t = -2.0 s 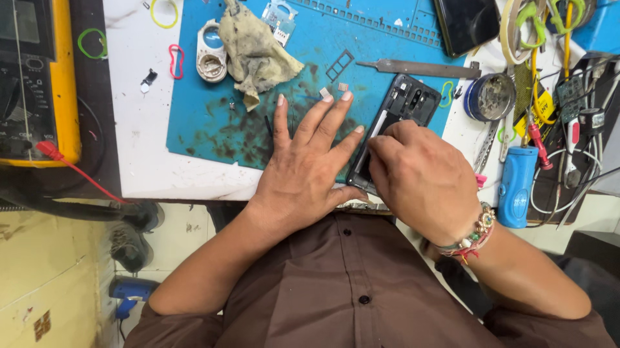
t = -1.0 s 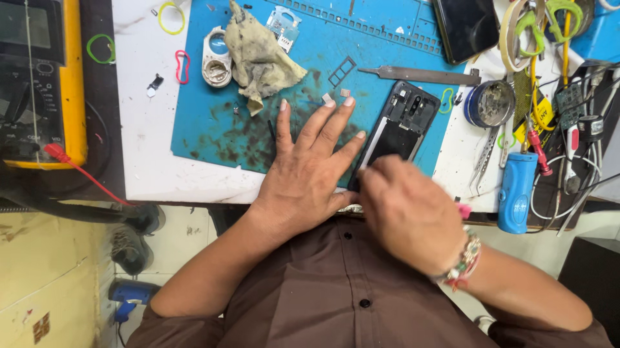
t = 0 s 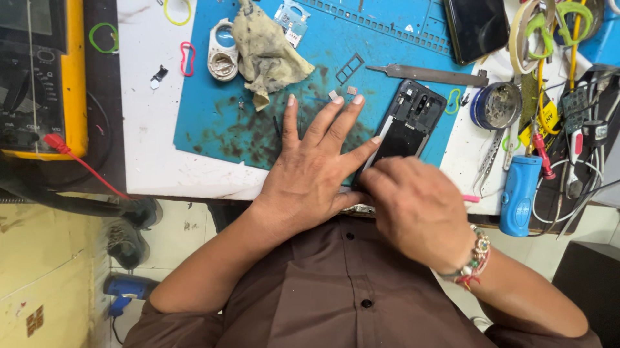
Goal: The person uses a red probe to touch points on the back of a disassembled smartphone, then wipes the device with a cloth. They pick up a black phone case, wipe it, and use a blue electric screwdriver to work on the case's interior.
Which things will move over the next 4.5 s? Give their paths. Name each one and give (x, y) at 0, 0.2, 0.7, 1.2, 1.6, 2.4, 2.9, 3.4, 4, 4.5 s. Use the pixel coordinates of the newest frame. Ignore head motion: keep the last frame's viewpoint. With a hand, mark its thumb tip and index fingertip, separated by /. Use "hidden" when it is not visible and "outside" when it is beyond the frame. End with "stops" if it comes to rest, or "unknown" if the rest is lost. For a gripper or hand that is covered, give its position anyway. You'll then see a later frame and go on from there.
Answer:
disassembled black smartphone: (401, 137) (401, 137) (401, 137) (401, 137) (412, 135) (383, 122) (366, 115) (400, 138) (413, 152) (422, 150)
pink utility knife: (470, 198) (478, 193) (450, 211) (447, 173) (445, 147) (468, 150) (455, 152) (530, 100) (513, 66) (513, 66)
dirty beige cloth: (265, 55) (265, 55) (265, 55) (265, 55) (265, 55) (265, 55) (265, 55) (265, 55) (264, 52) (456, 173)
left hand: (361, 200)/(377, 140) (363, 201)/(376, 139) (356, 187)/(376, 139) (368, 202)/(367, 138) (375, 213)/(361, 146) (377, 193)/(379, 162) (374, 189)/(376, 165) (368, 188)/(373, 168) (264, 90)/(258, 82) (401, 207)/(411, 174)
right hand: (380, 198)/(366, 171) (383, 184)/(373, 157) (368, 202)/(370, 183) (434, 164)/(428, 155) (434, 129)/(440, 125) (390, 97)/(387, 86) (377, 105)/(373, 96) (442, 86)/(441, 71) (396, 176)/(415, 138) (448, 183)/(460, 178)

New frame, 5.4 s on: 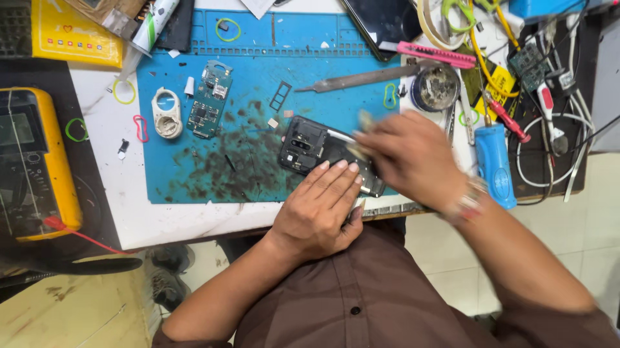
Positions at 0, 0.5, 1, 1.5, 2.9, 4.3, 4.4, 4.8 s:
disassembled black smartphone: (332, 155) (329, 158) (325, 156) hidden (332, 157) (360, 175) (366, 173) (358, 168)
dirty beige cloth: (362, 137) (358, 134) (354, 131) (277, 142) (336, 160) (401, 202) (423, 179) (452, 175)
left hand: (358, 210)/(357, 179) (356, 211)/(358, 180) (352, 208)/(355, 180) (355, 212)/(358, 180) (326, 181)/(326, 137) (343, 196)/(348, 136) (347, 190)/(346, 127) (335, 145)/(318, 97)
right hand: (371, 153)/(361, 141) (367, 152)/(357, 142) (364, 154)/(355, 144) (300, 152)/(286, 148) (347, 193)/(338, 182) (399, 205)/(401, 200) (420, 188)/(424, 181) (457, 165)/(453, 153)

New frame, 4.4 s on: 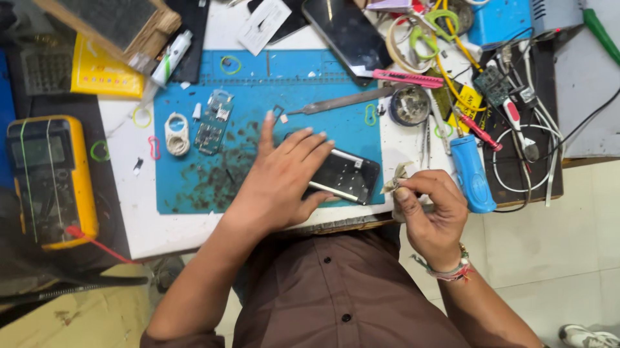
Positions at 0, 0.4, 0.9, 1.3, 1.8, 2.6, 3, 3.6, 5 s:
disassembled black smartphone: (339, 174) (328, 165) (336, 188) stops
dirty beige cloth: (398, 184) (426, 182) (380, 190) (377, 198) (381, 196) (276, 220) (292, 161) (306, 123) (360, 136)
black phone back cover: (190, 46) (190, 46) (190, 46) outside (228, 87) (282, 194) (310, 198) (299, 172) (252, 148)
yellow and blue packet: hidden hidden hidden hidden (281, 40) (297, 62) stops
left hand: (332, 199)/(328, 142) (318, 157)/(301, 116) (249, 29)/(236, 3) (187, 44)/(184, 34) (179, 64)/(180, 40) (244, 173)/(301, 139) (282, 179)/(316, 169) (281, 158)/(314, 136) (225, 132)/(254, 109)
right hand: (398, 193)/(401, 187) (431, 173)/(427, 162) (376, 189)/(382, 186) (369, 196)/(374, 189) (376, 199)/(381, 193) (291, 235)/(279, 228) (324, 162)/(310, 156) (329, 150)/(318, 139) (371, 144)/(365, 115)

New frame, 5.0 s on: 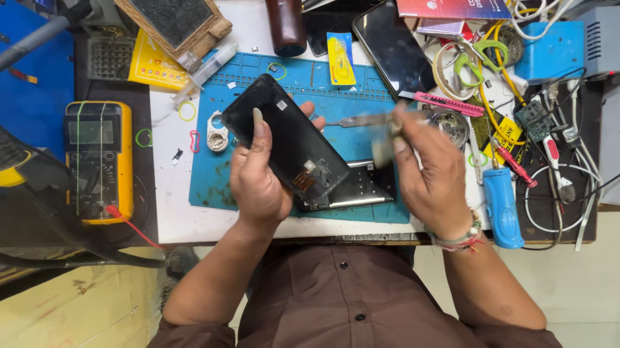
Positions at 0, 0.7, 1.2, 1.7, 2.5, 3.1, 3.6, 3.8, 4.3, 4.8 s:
dirty beige cloth: (386, 140) (354, 55) stops
black phone back cover: (286, 138) (315, 144) (313, 233) (327, 193) (327, 199) (320, 201) (316, 204) stops
blue electric screwdriver: (503, 208) (503, 208) (503, 208) (497, 195) (447, 214) (435, 198) (431, 199) (431, 200) (425, 202) (424, 204)
left hand: (254, 122)/(284, 102) (305, 186)/(324, 172) (337, 208)/(358, 207) (340, 179)/(352, 180) (336, 184)/(345, 172) (335, 176)/(335, 184) (336, 179)/(330, 189) (336, 180)/(328, 191) stops
right hand: (397, 149)/(395, 119) (359, 159)/(356, 153) (355, 196)/(354, 173) (484, 197)/(509, 181) (427, 227)/(449, 194) (431, 208)/(443, 184) (425, 205)/(439, 185) (425, 206)/(438, 187) (421, 210)/(430, 190) (421, 211)/(429, 191)

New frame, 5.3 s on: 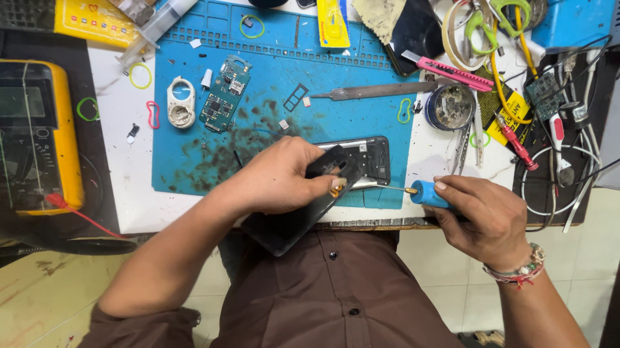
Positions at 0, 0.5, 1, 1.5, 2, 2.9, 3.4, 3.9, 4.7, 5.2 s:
black phone back cover: (295, 208) (290, 214) (286, 217) (287, 219) (287, 219) (288, 218) (289, 217) (292, 217) stops
blue electric screwdriver: (434, 195) (430, 201) (427, 196) (426, 198) (428, 196) (430, 196) (428, 198) (422, 199) (415, 198) (414, 200)
left hand: (334, 183)/(326, 181) (329, 201)/(321, 196) (324, 207)/(317, 203) (326, 210)/(318, 206) (326, 210)/(317, 204) (327, 210)/(319, 204) (327, 206)/(319, 201) (330, 207)/(319, 202) (329, 203)/(318, 199) (329, 202)/(319, 197)
right hand: (430, 202)/(439, 185) (438, 210)/(432, 190) (447, 203)/(431, 185) (446, 205)/(430, 187) (449, 203)/(432, 185) (451, 200)/(434, 183) (446, 205)/(433, 186) (437, 205)/(425, 188) (431, 206)/(416, 187) (432, 206)/(416, 188)

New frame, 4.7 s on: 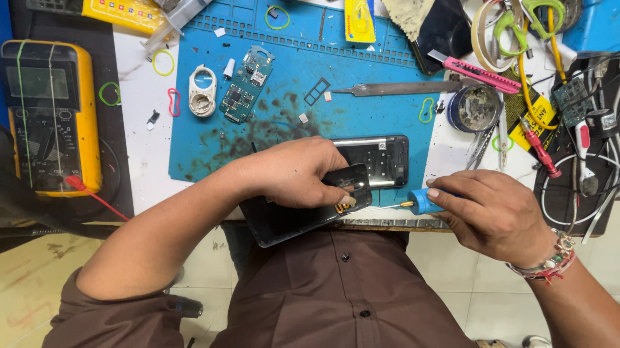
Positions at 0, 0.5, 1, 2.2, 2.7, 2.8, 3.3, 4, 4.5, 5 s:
black phone back cover: (305, 211) (308, 209) (311, 207) (332, 181) stops
blue electric screwdriver: (430, 201) (429, 202) (423, 202) (445, 204) (440, 206) stops
left hand: (344, 201)/(333, 197) (345, 199)/(334, 194) (347, 197)/(337, 188) (354, 152)/(347, 159) stops
right hand: (446, 209)/(433, 190) (447, 210)/(433, 191) (442, 210)/(427, 191) (447, 212)/(454, 192) (443, 215)/(448, 193) stops

